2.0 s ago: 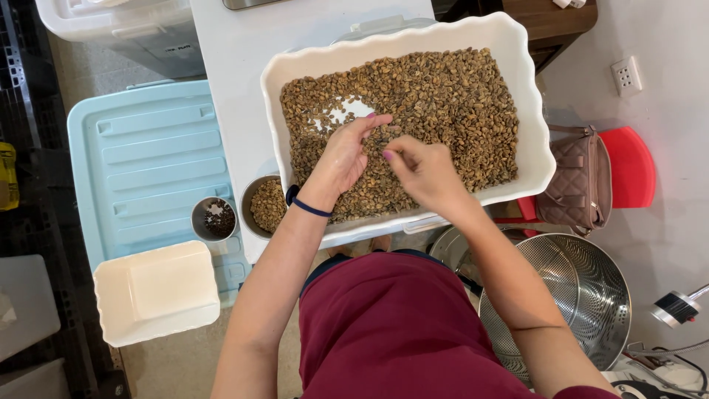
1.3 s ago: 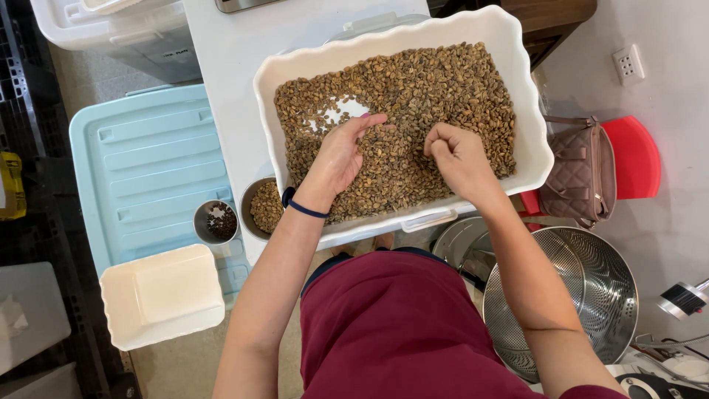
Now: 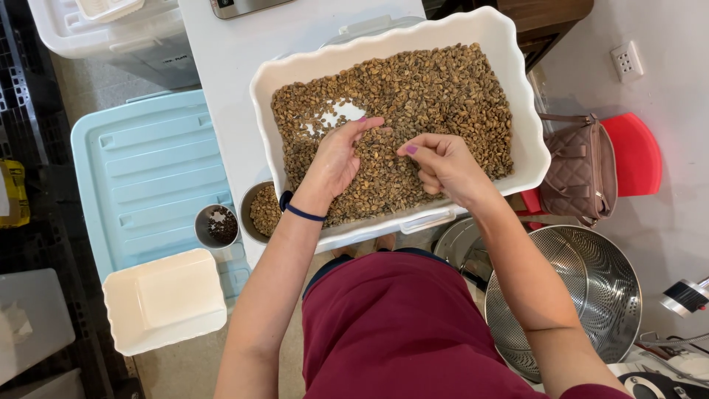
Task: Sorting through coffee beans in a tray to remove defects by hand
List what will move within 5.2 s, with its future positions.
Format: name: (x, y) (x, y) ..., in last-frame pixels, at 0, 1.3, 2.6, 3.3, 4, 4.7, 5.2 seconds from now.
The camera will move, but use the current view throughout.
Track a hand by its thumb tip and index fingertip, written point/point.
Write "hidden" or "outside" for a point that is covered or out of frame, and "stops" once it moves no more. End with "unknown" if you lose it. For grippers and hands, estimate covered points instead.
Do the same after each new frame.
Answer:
handful of defective coffee beans: (401, 152) (395, 166) hidden hidden (386, 159) (400, 140) (426, 127)
left hand: (363, 120)/(382, 119) (364, 120)/(383, 118) (373, 155)/(346, 132) (363, 129)/(380, 123) stops
right hand: (410, 147)/(403, 152) (403, 168)/(393, 165) (445, 168)/(435, 149) (442, 166)/(432, 157) (393, 162)/(385, 154) (403, 142)/(397, 144) (427, 126)/(427, 145)

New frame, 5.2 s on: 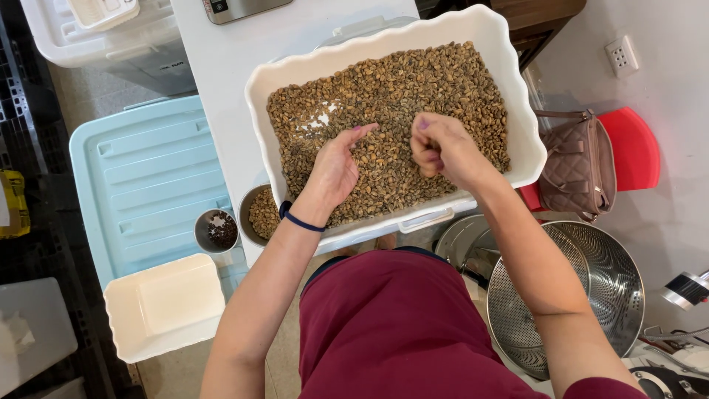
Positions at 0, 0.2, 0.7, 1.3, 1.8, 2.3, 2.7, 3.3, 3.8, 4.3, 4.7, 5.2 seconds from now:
handful of defective coffee beans: (421, 126) (397, 149) (371, 162) (388, 150) (386, 160) (360, 168) (366, 164) (388, 155) (352, 170) (355, 166) (364, 160) (414, 162)
right hand: (422, 126)/(422, 144) (405, 149)/(393, 161) (376, 165)/(372, 161) (392, 147)/(392, 152) (392, 160)/(378, 167) (367, 171)/(361, 167) (368, 167)/(364, 170) (385, 156)/(381, 162) (358, 172)/(349, 168) (362, 168)/(353, 166) (371, 158)/(361, 164) (416, 160)/(406, 165)

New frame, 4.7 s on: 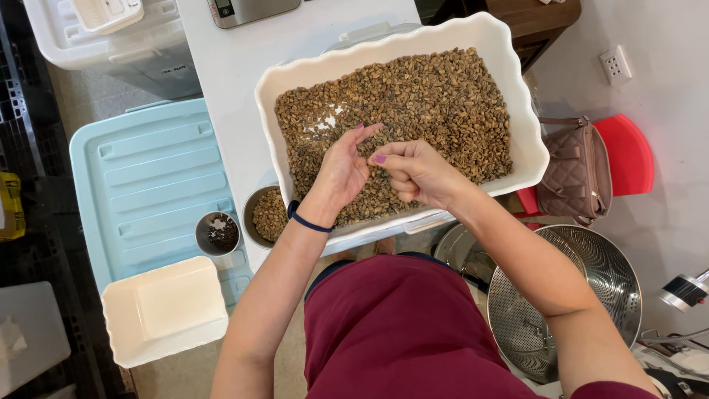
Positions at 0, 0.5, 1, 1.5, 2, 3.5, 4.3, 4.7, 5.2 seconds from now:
handful of defective coffee beans: (372, 160) (421, 162) (416, 165) (393, 174) (403, 150) (418, 160) (416, 153) (409, 155) (419, 162)
right hand: (379, 158)/(369, 163) (423, 160)/(413, 165) (420, 162)/(412, 173) (401, 179)/(391, 174) (405, 151)/(401, 156) (425, 158)/(413, 168) (421, 155)/(410, 157) (413, 157)/(406, 162) (416, 160)/(419, 168)

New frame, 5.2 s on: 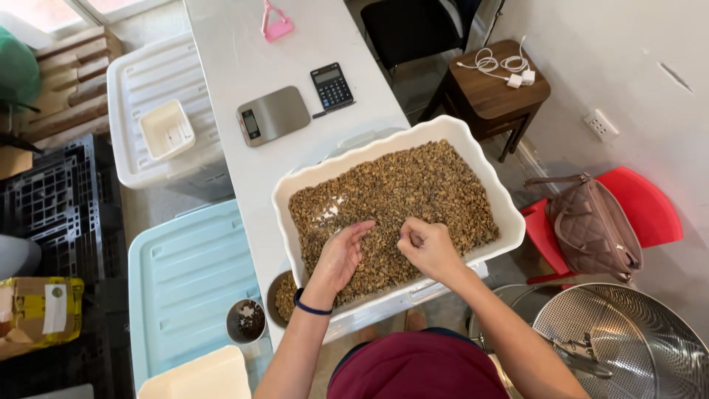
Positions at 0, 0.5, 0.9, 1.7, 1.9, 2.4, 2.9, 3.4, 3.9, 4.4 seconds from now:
handful of defective coffee beans: (405, 238) (407, 237) (407, 236) (406, 236) (408, 230) (405, 226) (420, 236) (442, 232) (447, 223) (428, 235)
right hand: (402, 236)/(406, 243) (404, 238)/(408, 245) (405, 239)/(408, 246) (403, 238)/(407, 244) (407, 234)/(408, 238) (411, 229)/(405, 230) (428, 240)/(417, 229) (447, 236)/(438, 229) (453, 228)/(446, 224) (434, 237)/(428, 235)

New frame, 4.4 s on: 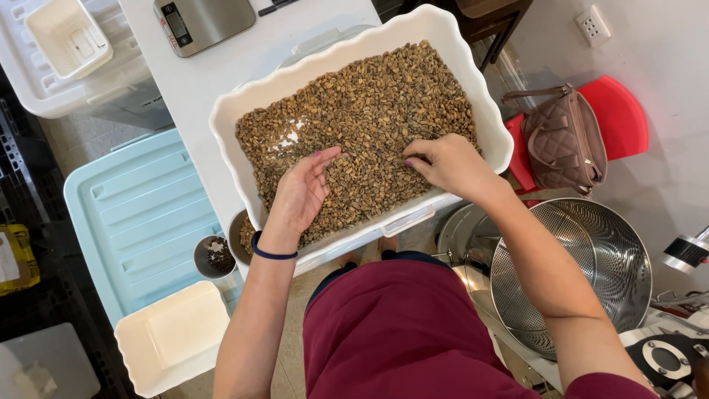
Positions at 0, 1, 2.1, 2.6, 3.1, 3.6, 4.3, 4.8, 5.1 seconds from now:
handful of defective coffee beans: (405, 158) (431, 135) (434, 120) (409, 131) (409, 132) (415, 141) (363, 175) (351, 176) (351, 176)
right hand: (413, 161)/(405, 159) (435, 135)/(426, 143) (440, 118)/(428, 127) (415, 132)/(408, 132) (411, 131)/(409, 135) (421, 141)/(411, 150) (372, 179)/(359, 174) (358, 179)/(349, 177) (357, 180)/(352, 179)

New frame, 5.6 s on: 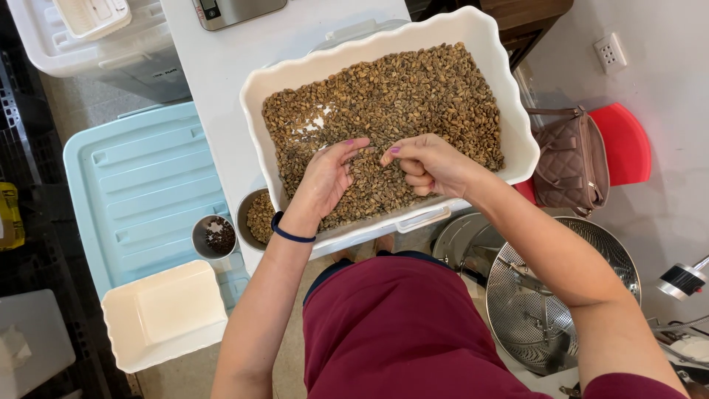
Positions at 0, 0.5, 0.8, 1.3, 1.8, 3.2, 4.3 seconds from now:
handful of defective coffee beans: (385, 157) (391, 188) hidden hidden hidden hidden hidden
left hand: (353, 141)/(368, 135) (355, 135)/(368, 132) (356, 138)/(368, 134) (348, 136)/(365, 132) (342, 130)/(358, 119) (369, 196)/(338, 150) (373, 197)/(316, 154)
right hand: (391, 154)/(387, 161) (392, 194)/(383, 196) (331, 296)/(349, 303) (274, 275)/(291, 278) (280, 291)/(300, 285) (376, 157)/(376, 159) (352, 98)/(353, 85)

